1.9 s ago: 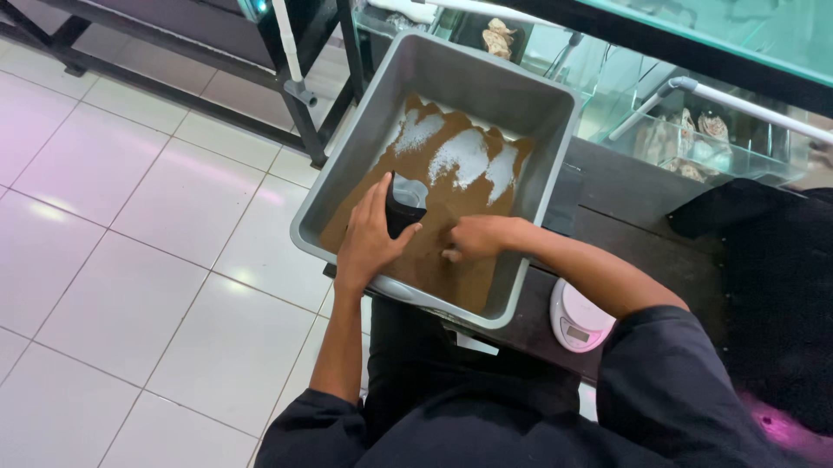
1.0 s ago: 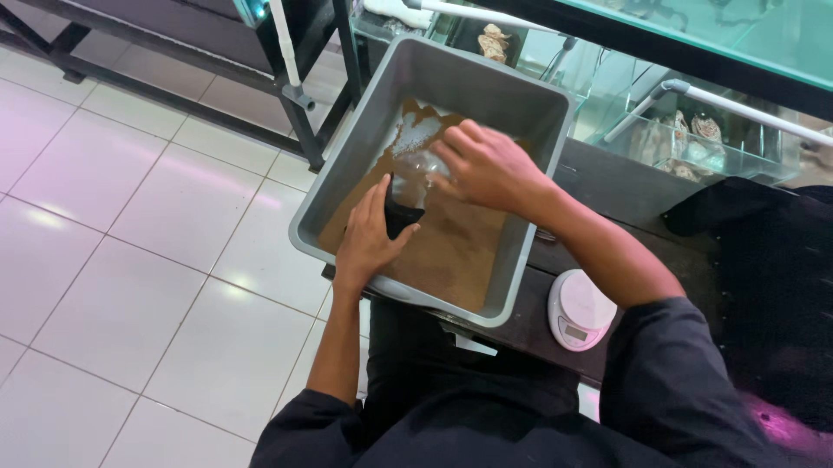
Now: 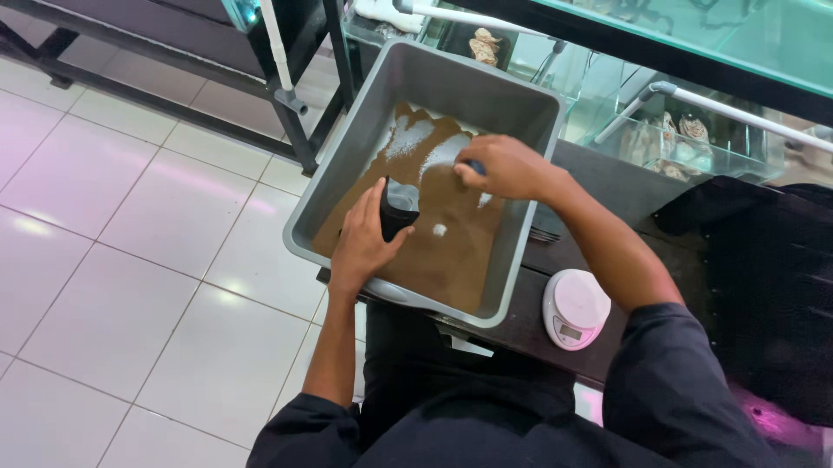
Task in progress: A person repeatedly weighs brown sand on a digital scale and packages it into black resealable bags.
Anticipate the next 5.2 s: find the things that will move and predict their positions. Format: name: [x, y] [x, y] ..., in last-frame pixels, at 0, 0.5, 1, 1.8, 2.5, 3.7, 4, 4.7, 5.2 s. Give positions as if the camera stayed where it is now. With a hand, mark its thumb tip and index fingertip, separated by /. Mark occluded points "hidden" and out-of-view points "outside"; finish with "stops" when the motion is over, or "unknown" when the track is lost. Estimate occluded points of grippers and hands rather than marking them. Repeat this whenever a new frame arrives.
clear bottle scoop with blue cap: [458, 170] [414, 168] [431, 249] [417, 173] [428, 247] [445, 176] [428, 248] [416, 172] [444, 210]
right hand: [458, 172]/[459, 168] [426, 176]/[432, 148] [424, 280]/[440, 268] [431, 174]/[437, 159] [426, 274]/[444, 268] [455, 180]/[458, 169] [428, 273]/[444, 262] [429, 177]/[435, 158] [444, 223]/[448, 195]

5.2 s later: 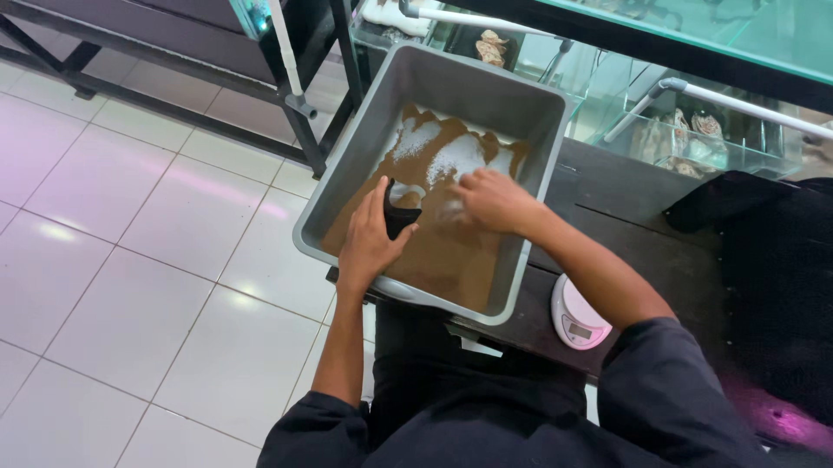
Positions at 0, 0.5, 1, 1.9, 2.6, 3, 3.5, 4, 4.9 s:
black resealable pouch: [402, 211] [389, 213] [419, 192] [431, 182] [448, 184] [537, 188] [672, 259] [693, 326] [681, 317]
left hand: [417, 226]/[385, 174] [414, 221]/[375, 171] [395, 212]/[372, 172] [410, 197]/[413, 206] [424, 192]/[425, 194] [508, 198]/[509, 197] [640, 261]/[646, 261] [675, 316]/[676, 313] [660, 313]/[660, 296]
right hand: [451, 223]/[455, 196] [406, 213]/[408, 210] [446, 178]/[435, 178] [439, 219]/[453, 170] [478, 184]/[476, 182] [575, 194]/[573, 189] [705, 274]/[703, 273] [711, 345]/[712, 341] [661, 344]/[686, 336]

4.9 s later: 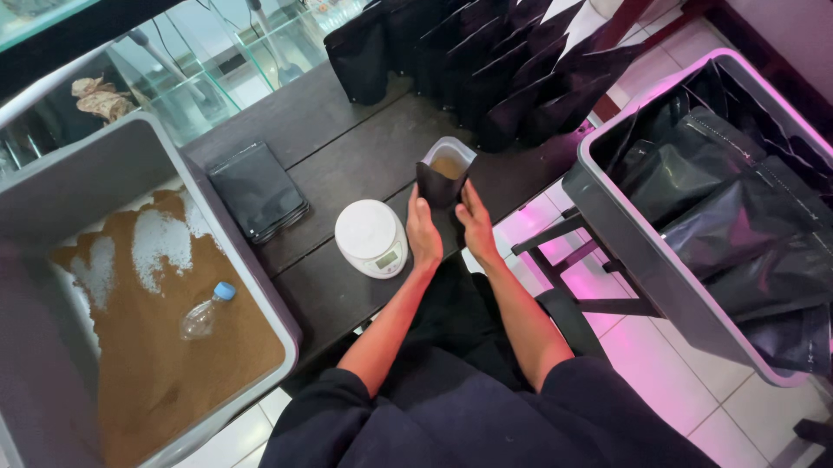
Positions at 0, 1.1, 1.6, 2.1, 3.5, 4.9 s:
black resealable pouch: [444, 175] [451, 178] [418, 177] [362, 214] [360, 215] [198, 296]
left hand: [421, 198]/[415, 180] [423, 197]/[415, 178] [387, 201]/[389, 193] [339, 240]/[342, 231] [340, 238]/[344, 239] [255, 284]/[244, 276]
right hand: [458, 203]/[466, 177] [468, 198]/[472, 165] [442, 176]/[439, 177] [387, 209]/[381, 210] [391, 213]/[388, 215] [247, 290]/[223, 237]

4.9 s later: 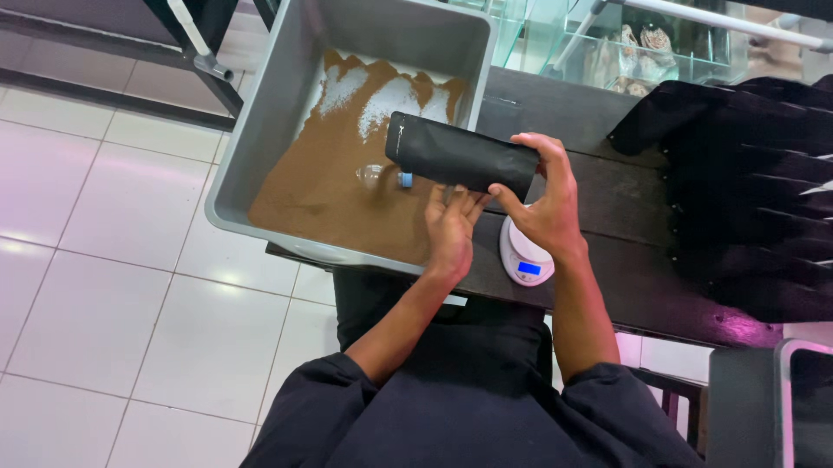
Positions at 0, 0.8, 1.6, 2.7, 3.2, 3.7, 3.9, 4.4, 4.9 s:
black resealable pouch: [461, 156] [489, 157] [547, 217] [544, 217] [536, 184] [469, 159] [453, 154] [457, 152] [491, 156]
left hand: [463, 184]/[459, 172] [473, 185]/[464, 171] [518, 220]/[518, 207] [513, 217]/[512, 205] [508, 196]/[506, 194] [457, 183]/[450, 170] [452, 180]/[445, 172] [454, 178]/[446, 166] [474, 175]/[467, 166]
right hand: [490, 183]/[522, 135] [506, 207]/[533, 172] [529, 246]/[555, 214] [561, 237]/[566, 228] [532, 233]/[576, 196] [493, 200]/[520, 152] [482, 189]/[493, 140] [487, 183]/[497, 135] [506, 198]/[534, 172]

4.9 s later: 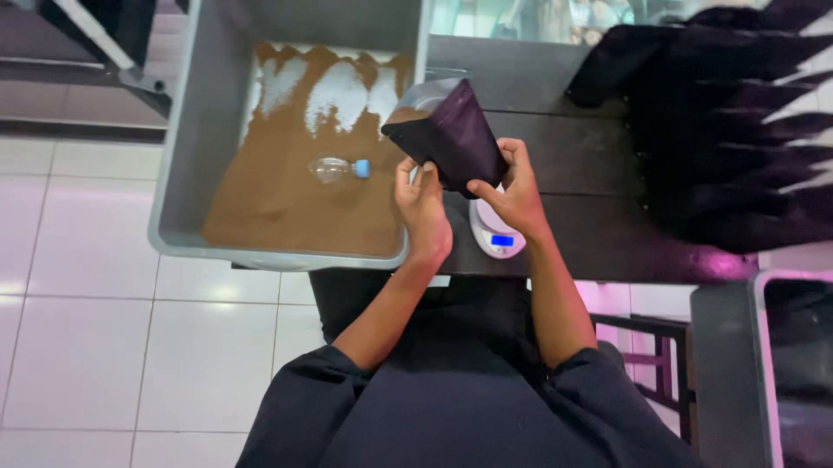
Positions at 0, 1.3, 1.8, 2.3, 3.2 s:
black resealable pouch: [446, 138] [516, 189] [516, 189] [515, 185] [405, 141]
left hand: [430, 162]/[422, 153] [461, 192]/[460, 181] [469, 198]/[468, 185] [488, 188]/[488, 186] [411, 174]/[393, 158]
right hand: [468, 180]/[493, 148] [564, 206]/[566, 188] [548, 208]/[552, 194] [532, 201]/[535, 202] [432, 188]/[461, 135]

